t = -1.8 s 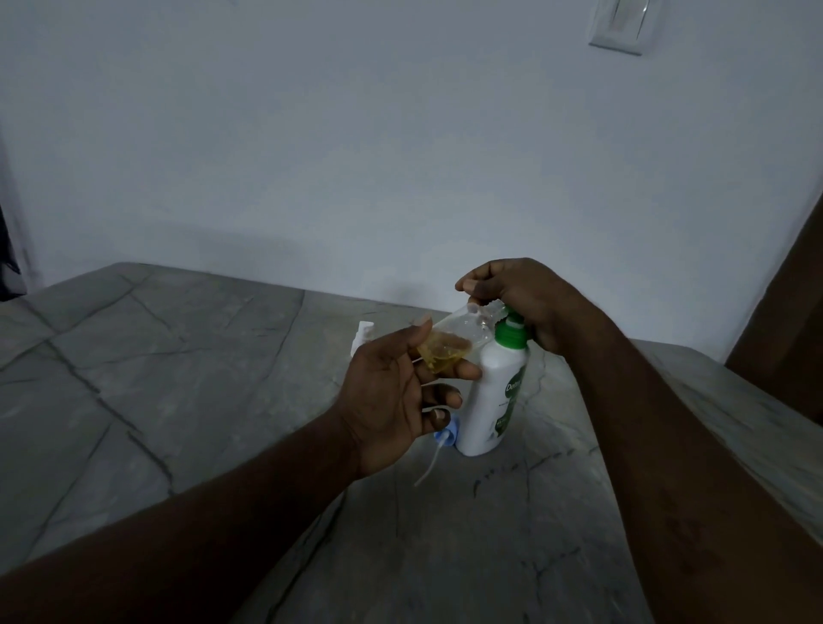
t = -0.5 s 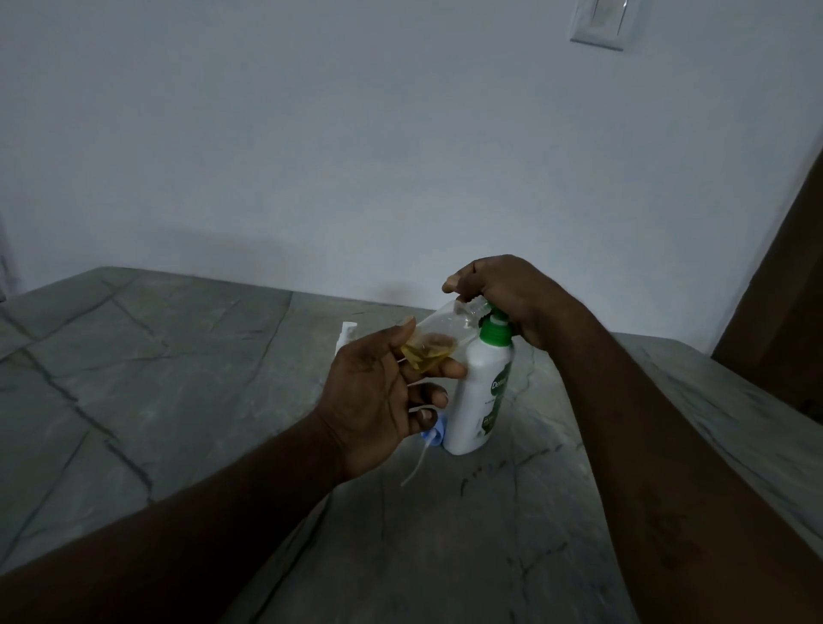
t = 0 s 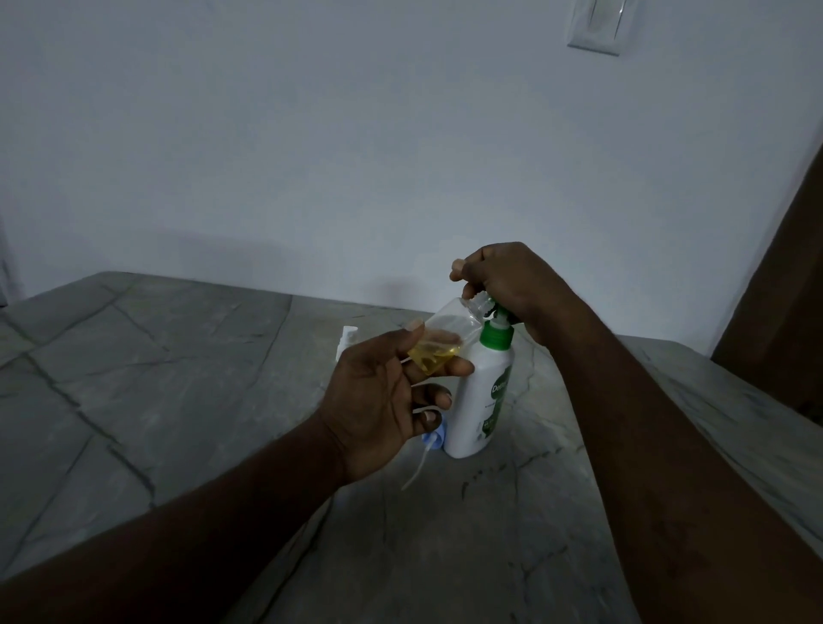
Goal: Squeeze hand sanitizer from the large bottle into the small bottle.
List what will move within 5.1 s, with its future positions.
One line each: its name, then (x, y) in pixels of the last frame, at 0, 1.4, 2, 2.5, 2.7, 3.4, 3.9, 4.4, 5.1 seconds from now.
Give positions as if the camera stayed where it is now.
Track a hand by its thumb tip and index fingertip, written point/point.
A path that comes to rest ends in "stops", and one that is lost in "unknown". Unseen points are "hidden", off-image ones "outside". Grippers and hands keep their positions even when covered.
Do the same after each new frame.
left hand: (421, 332)/(466, 346) (423, 334)/(468, 347) (420, 333)/(468, 345) (421, 338)/(462, 351) (421, 329)/(468, 345) (419, 331)/(468, 345) (422, 339)/(464, 351) (427, 347)/(451, 340) (451, 367)/(429, 328)
right hand: (458, 267)/(452, 278) (454, 265)/(449, 282) (458, 261)/(452, 279) (450, 278)/(445, 299) (454, 262)/(450, 283) (455, 262)/(449, 283) (451, 280)/(444, 298) (456, 288)/(443, 303) (451, 274)/(442, 299)

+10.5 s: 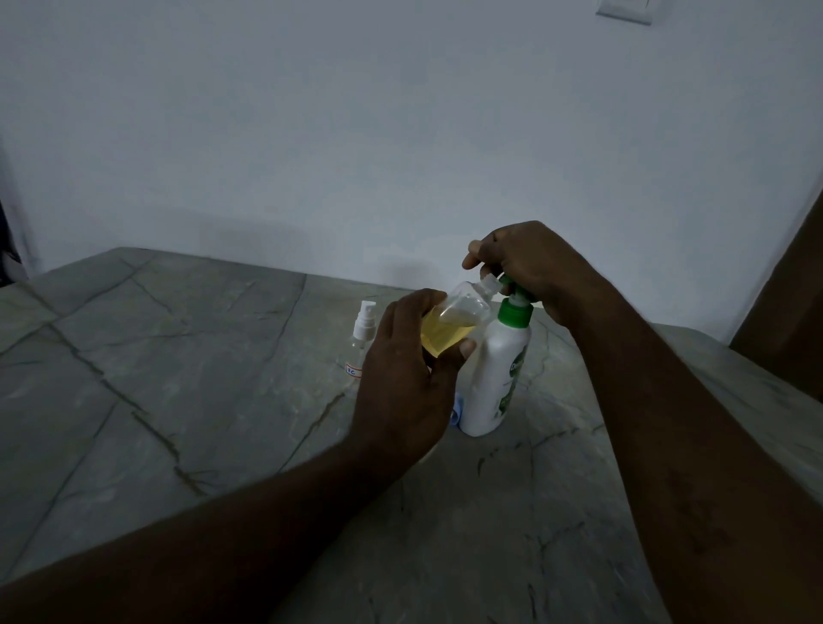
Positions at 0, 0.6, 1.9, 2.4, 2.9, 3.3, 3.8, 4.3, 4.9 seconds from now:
left hand: (468, 336)/(438, 294) (463, 332)/(448, 321) (435, 294)/(469, 356) stops
right hand: (473, 246)/(464, 269) (468, 253)/(462, 271) (468, 255)/(458, 286) (466, 254)/(455, 283) (470, 245)/(458, 272) (465, 242)/(456, 271) (465, 248)/(455, 274) stops

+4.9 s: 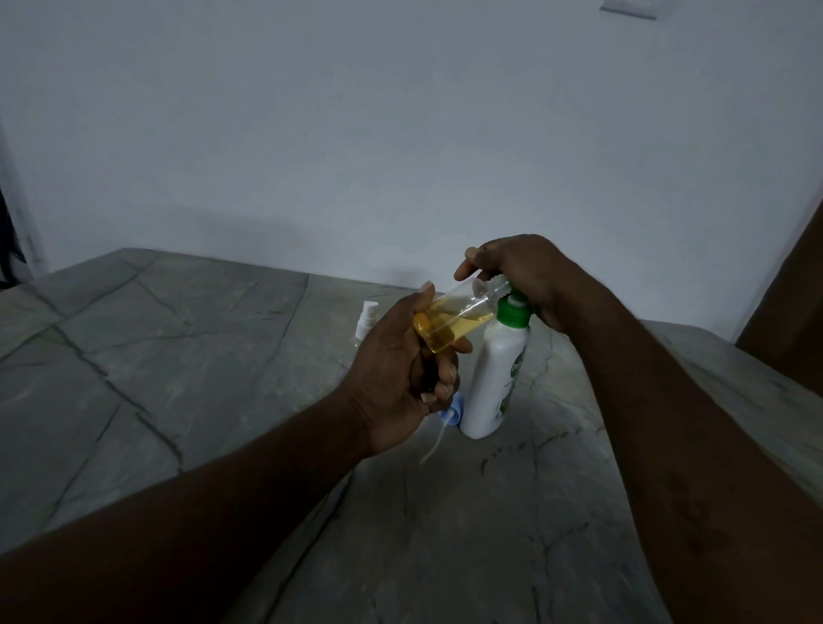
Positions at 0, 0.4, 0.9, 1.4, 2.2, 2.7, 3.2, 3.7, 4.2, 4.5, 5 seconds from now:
right hand: (466, 254)/(457, 279) (469, 245)/(460, 271) (470, 239)/(461, 268) (467, 243)/(460, 272) (472, 237)/(463, 267) (472, 237)/(460, 267) (470, 241)/(459, 274) (472, 245)/(460, 279) (470, 247)/(460, 281) (473, 227)/(467, 255) (478, 262)/(463, 266)

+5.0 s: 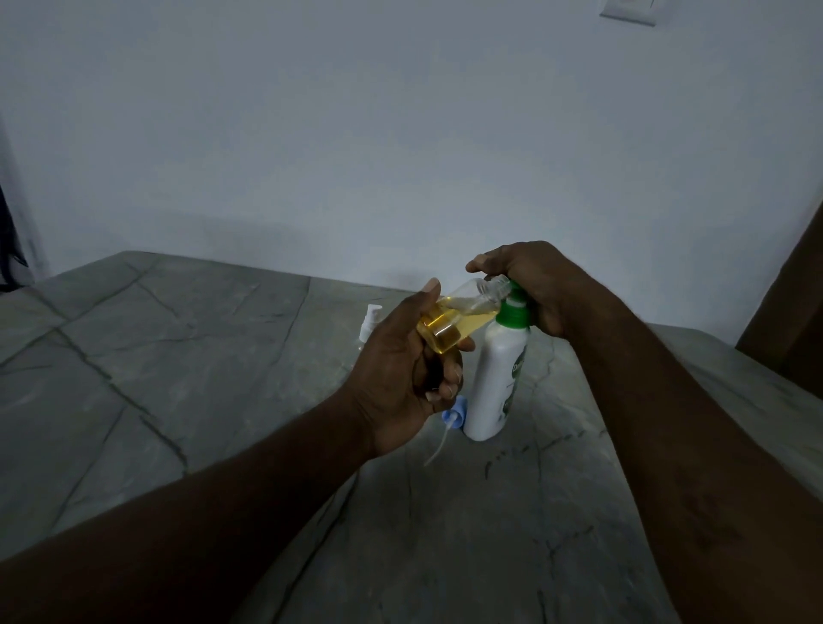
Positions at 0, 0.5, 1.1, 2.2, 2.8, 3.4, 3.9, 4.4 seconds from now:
right hand: (480, 266)/(466, 269) (485, 255)/(470, 266) (482, 250)/(470, 270) (477, 244)/(466, 281) (470, 248)/(466, 288) (464, 252)/(463, 282) (463, 264)/(462, 284) (470, 271)/(463, 278)

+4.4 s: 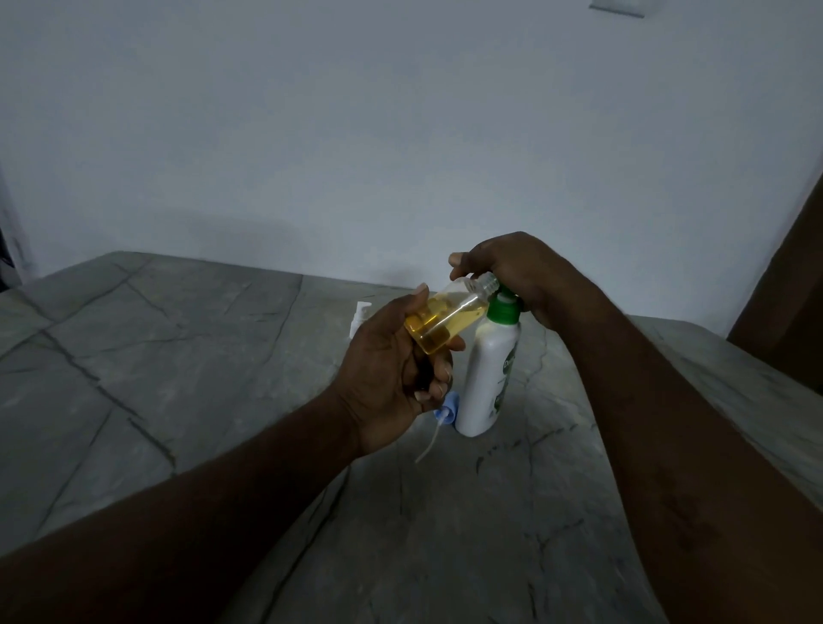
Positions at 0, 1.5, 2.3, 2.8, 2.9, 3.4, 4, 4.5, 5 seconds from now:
right hand: (459, 266)/(453, 274) (454, 247)/(452, 265) (448, 248)/(452, 264) (450, 241)/(453, 262) (452, 250)/(453, 266) (448, 244)/(453, 259) (446, 253)/(452, 267) (442, 265)/(447, 272) (442, 266)/(450, 272)

